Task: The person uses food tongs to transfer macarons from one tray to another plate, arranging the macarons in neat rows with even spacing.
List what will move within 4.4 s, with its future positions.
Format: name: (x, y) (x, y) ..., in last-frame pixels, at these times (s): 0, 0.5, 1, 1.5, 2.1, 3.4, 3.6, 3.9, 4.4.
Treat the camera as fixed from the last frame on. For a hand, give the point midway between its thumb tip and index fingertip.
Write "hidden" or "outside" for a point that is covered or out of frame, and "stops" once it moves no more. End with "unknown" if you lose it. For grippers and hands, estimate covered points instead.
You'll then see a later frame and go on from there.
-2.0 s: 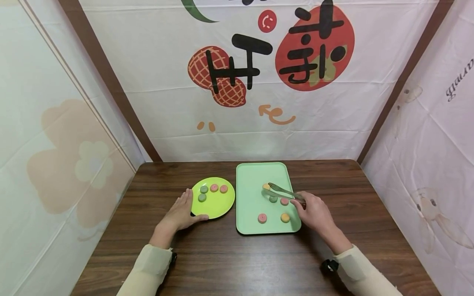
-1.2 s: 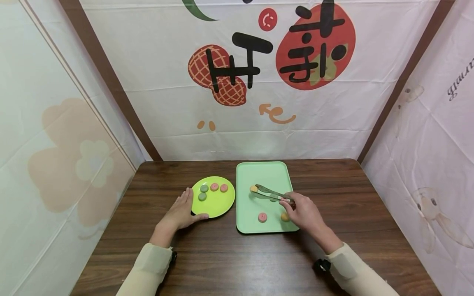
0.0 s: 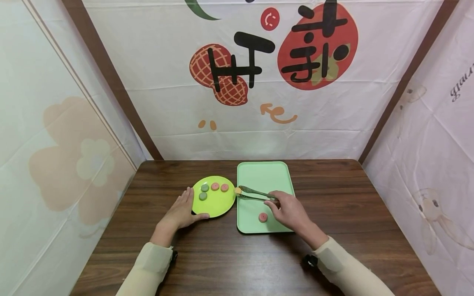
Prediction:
metal food tongs: (257, 194) (250, 195) (242, 195) (237, 195) (233, 195) (231, 196) (231, 195) (232, 194) (241, 194)
yellow macaron: (238, 191) (231, 191) (223, 192) (219, 193) (215, 194) stops
right hand: (256, 200) (249, 200) (241, 199) (235, 199) (231, 198) (229, 200) (228, 200) (230, 197) (240, 199)

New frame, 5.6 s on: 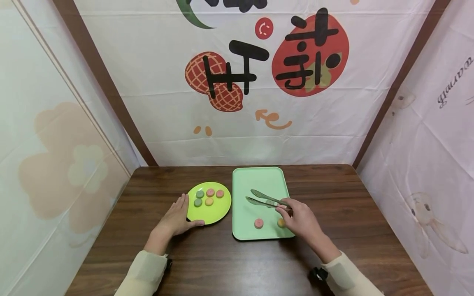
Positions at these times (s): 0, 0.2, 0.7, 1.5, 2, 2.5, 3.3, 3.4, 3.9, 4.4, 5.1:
metal food tongs: (270, 201) (272, 201) (277, 208) (282, 213) (284, 219) (284, 221) (283, 221) (282, 222) (281, 221) (278, 217) (274, 212)
pink macaron: (258, 223) (258, 223) (258, 223) (258, 223) (258, 223) (258, 223) (259, 221) (259, 221) (257, 220) (255, 217) (251, 209)
right hand: (267, 207) (270, 207) (276, 212) (282, 218) (284, 223) (283, 224) (282, 225) (282, 224) (281, 224) (278, 221) (272, 215)

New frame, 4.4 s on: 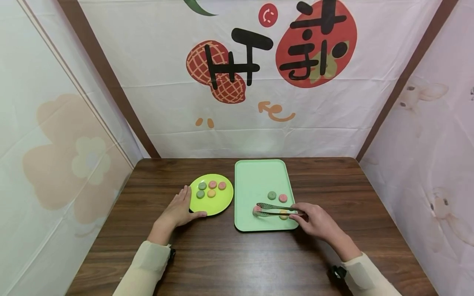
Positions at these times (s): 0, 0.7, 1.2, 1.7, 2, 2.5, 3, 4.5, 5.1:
metal food tongs: (281, 210) (277, 205) (273, 200) (268, 197) (262, 196) (256, 195) (250, 194) (241, 192) (240, 192)
pink macaron: (257, 210) (253, 203) (250, 198) (246, 195) (241, 195) (236, 193) (230, 193) (224, 193) (223, 193)
right hand: (281, 214) (275, 208) (270, 203) (267, 201) (262, 200) (256, 199) (249, 197) (238, 194) (237, 194)

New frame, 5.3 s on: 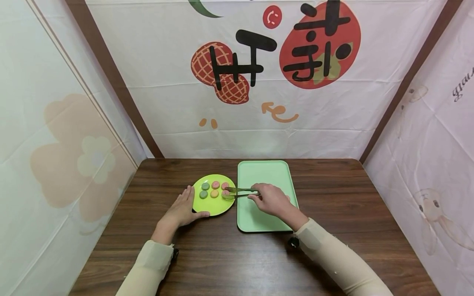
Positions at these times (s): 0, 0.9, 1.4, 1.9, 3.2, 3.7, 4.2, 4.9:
metal food tongs: (243, 192) (244, 192) (250, 192) (264, 192) (291, 198) stops
right hand: (240, 194) (241, 195) (249, 195) (262, 196) (289, 202) stops

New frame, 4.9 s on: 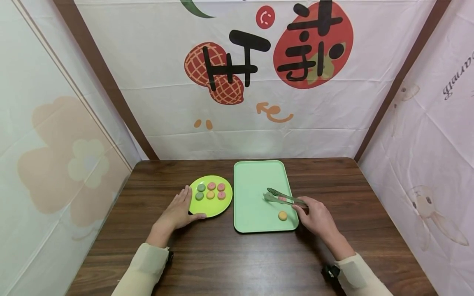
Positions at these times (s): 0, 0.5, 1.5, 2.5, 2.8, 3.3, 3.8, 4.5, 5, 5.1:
metal food tongs: (286, 199) (282, 198) (267, 200) (252, 196) (246, 197) (235, 199) (225, 200) (218, 202) stops
green macaron: (268, 196) (264, 195) (249, 198) (234, 195) (228, 195) (218, 196) (208, 199) (201, 203) (199, 206) (199, 206)
right hand: (284, 204) (280, 203) (266, 203) (251, 200) (245, 200) (234, 202) (225, 203) (218, 205) (215, 206) (214, 206)

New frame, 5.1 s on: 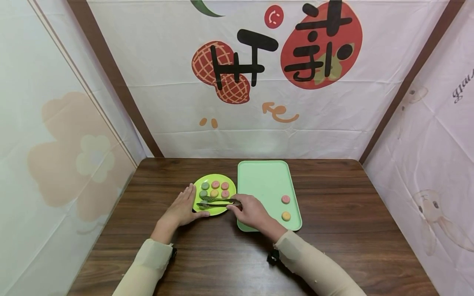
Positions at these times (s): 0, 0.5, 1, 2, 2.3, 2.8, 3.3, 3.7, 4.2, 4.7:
metal food tongs: (219, 203) (219, 203) (219, 203) (225, 200) (230, 198) (242, 195) (251, 195) (258, 194) (267, 193) (276, 194)
right hand: (218, 205) (218, 205) (218, 205) (224, 202) (230, 201) (242, 200) (250, 199) (257, 198) (266, 198) (274, 199)

